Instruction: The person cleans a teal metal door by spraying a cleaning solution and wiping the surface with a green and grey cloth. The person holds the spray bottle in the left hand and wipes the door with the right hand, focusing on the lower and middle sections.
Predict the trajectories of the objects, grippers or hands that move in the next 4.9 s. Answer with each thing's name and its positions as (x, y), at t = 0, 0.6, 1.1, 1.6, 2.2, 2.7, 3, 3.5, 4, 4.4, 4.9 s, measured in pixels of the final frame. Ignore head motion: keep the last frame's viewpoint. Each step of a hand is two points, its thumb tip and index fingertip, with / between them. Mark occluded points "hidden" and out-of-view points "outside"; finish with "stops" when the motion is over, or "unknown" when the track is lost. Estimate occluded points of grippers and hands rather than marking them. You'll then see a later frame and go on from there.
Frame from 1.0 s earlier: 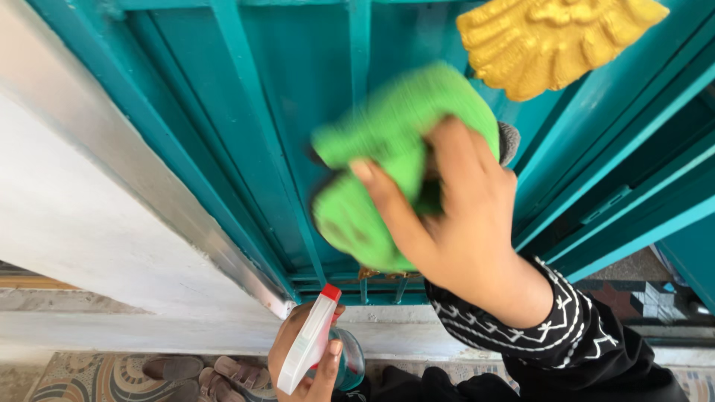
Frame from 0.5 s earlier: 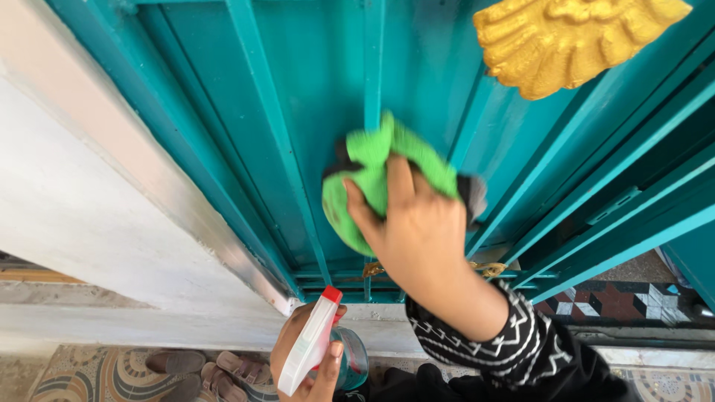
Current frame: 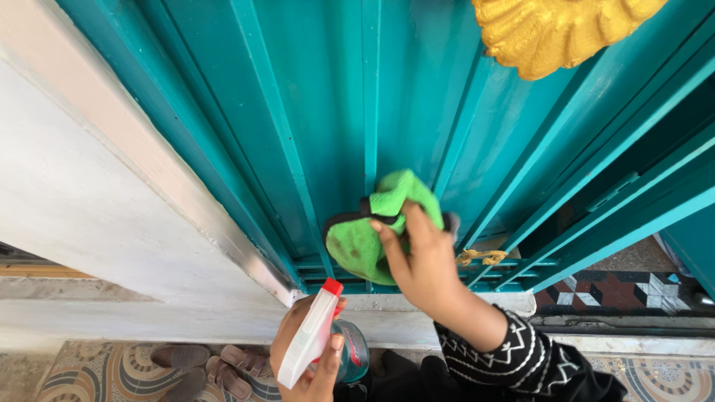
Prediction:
green and grey cloth: (382, 229) (400, 160) (422, 250) (485, 247) (466, 246) (512, 273) (516, 289) (531, 251) (606, 267) (534, 250) (545, 173)
spray bottle with white and red trigger: (328, 342) (323, 341) (334, 330) (345, 326) (345, 325) (335, 327) (338, 326) (337, 325) (339, 324) (343, 325) (334, 331)
left hand: (342, 334)/(332, 298) (336, 333)/(326, 298) (345, 326)/(334, 289) (356, 320)/(344, 284) (357, 322)/(347, 285) (346, 321)/(333, 284) (348, 321)/(339, 282) (347, 320)/(336, 282) (349, 319)/(337, 281) (351, 321)/(341, 283) (342, 323)/(331, 288)
right hand: (377, 226)/(389, 205) (349, 176)/(386, 134) (422, 265)/(435, 227) (515, 234)/(531, 193) (525, 263)/(504, 194) (594, 243)/(546, 213) (553, 246)/(528, 217) (616, 177)/(595, 207) outside/(671, 268) (613, 236)/(594, 199) (534, 141)/(636, 102)

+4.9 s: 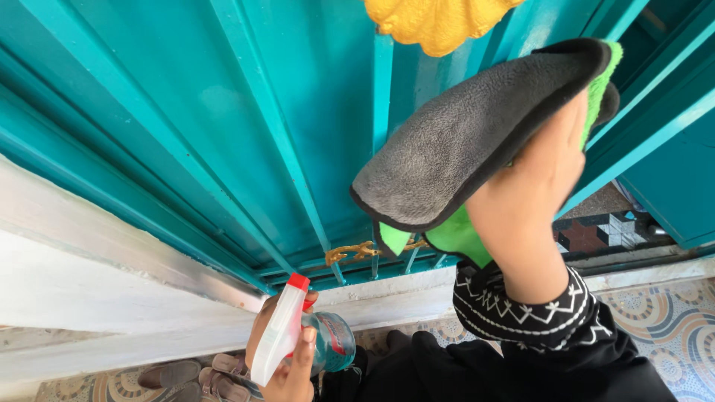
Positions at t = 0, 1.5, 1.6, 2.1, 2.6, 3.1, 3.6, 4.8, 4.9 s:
green and grey cloth: (480, 145) (415, 219) (411, 227) (416, 206) (410, 217) (434, 243) (457, 273) (458, 151) (473, 108)
spray bottle with white and red trigger: (304, 335) (326, 324) (327, 324) (336, 322) (363, 307) (390, 268) (391, 237) (373, 264) (366, 267)
left hand: (310, 326)/(297, 291) (334, 318)/(327, 284) (337, 319)/(329, 284) (347, 317)/(340, 282) (374, 301)/(370, 265) (410, 256)/(408, 229) (417, 225)/(413, 195) (381, 245)/(370, 212) (374, 250)/(365, 217)
right hand: (466, 115)/(553, 61) (387, 192)/(416, 152) (386, 201)/(413, 164) (397, 187)/(420, 149) (406, 220)/(417, 188) (408, 266)/(413, 243) (479, 274)/(444, 260) (428, 158)/(473, 103) (428, 115)/(476, 65)

